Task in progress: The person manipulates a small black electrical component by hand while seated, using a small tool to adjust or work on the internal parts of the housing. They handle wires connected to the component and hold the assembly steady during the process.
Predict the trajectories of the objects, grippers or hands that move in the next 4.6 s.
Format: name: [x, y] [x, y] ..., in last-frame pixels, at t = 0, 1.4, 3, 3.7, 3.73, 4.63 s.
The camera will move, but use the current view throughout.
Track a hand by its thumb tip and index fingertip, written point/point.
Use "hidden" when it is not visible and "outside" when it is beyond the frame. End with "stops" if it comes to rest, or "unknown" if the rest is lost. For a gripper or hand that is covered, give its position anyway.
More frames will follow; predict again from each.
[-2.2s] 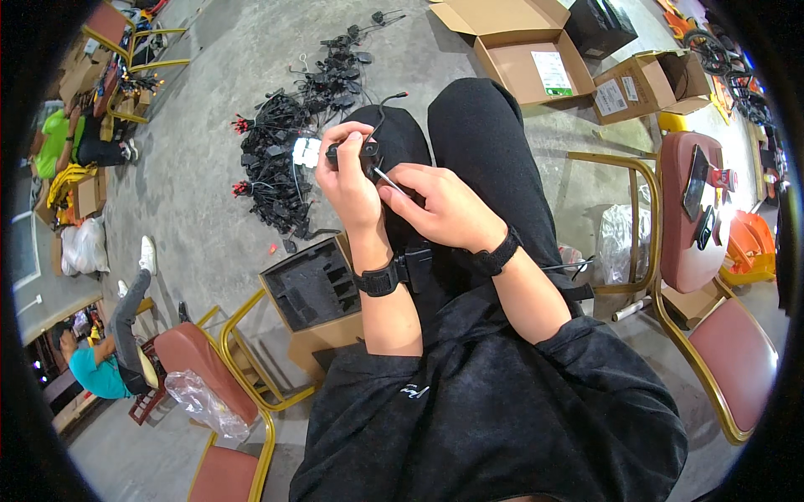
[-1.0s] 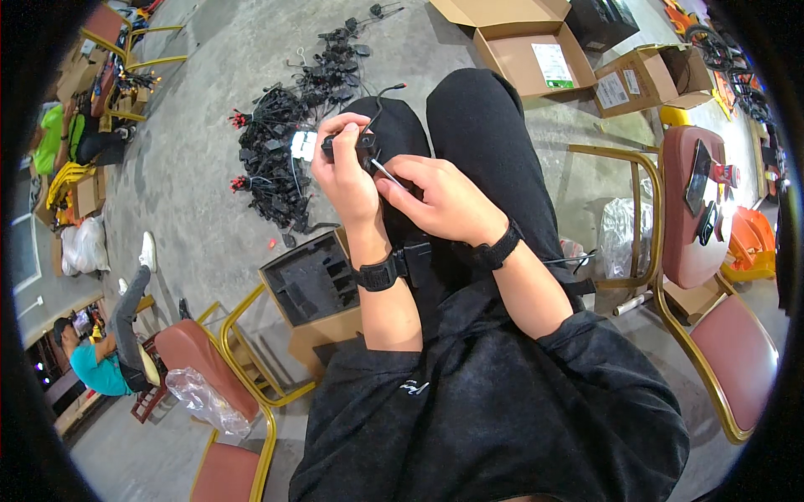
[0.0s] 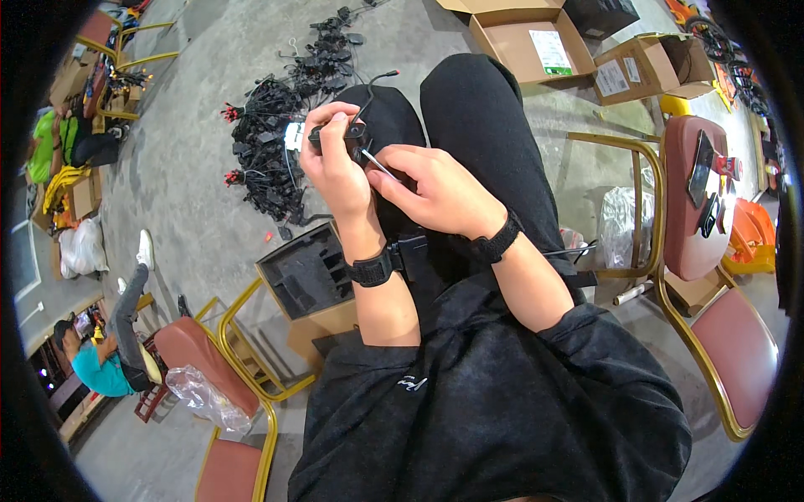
left hand: [336, 115]/[351, 109] [336, 114]/[348, 109] [335, 117]/[353, 119] [347, 124]/[361, 126] [348, 125]/[363, 128] [345, 123]/[359, 121]

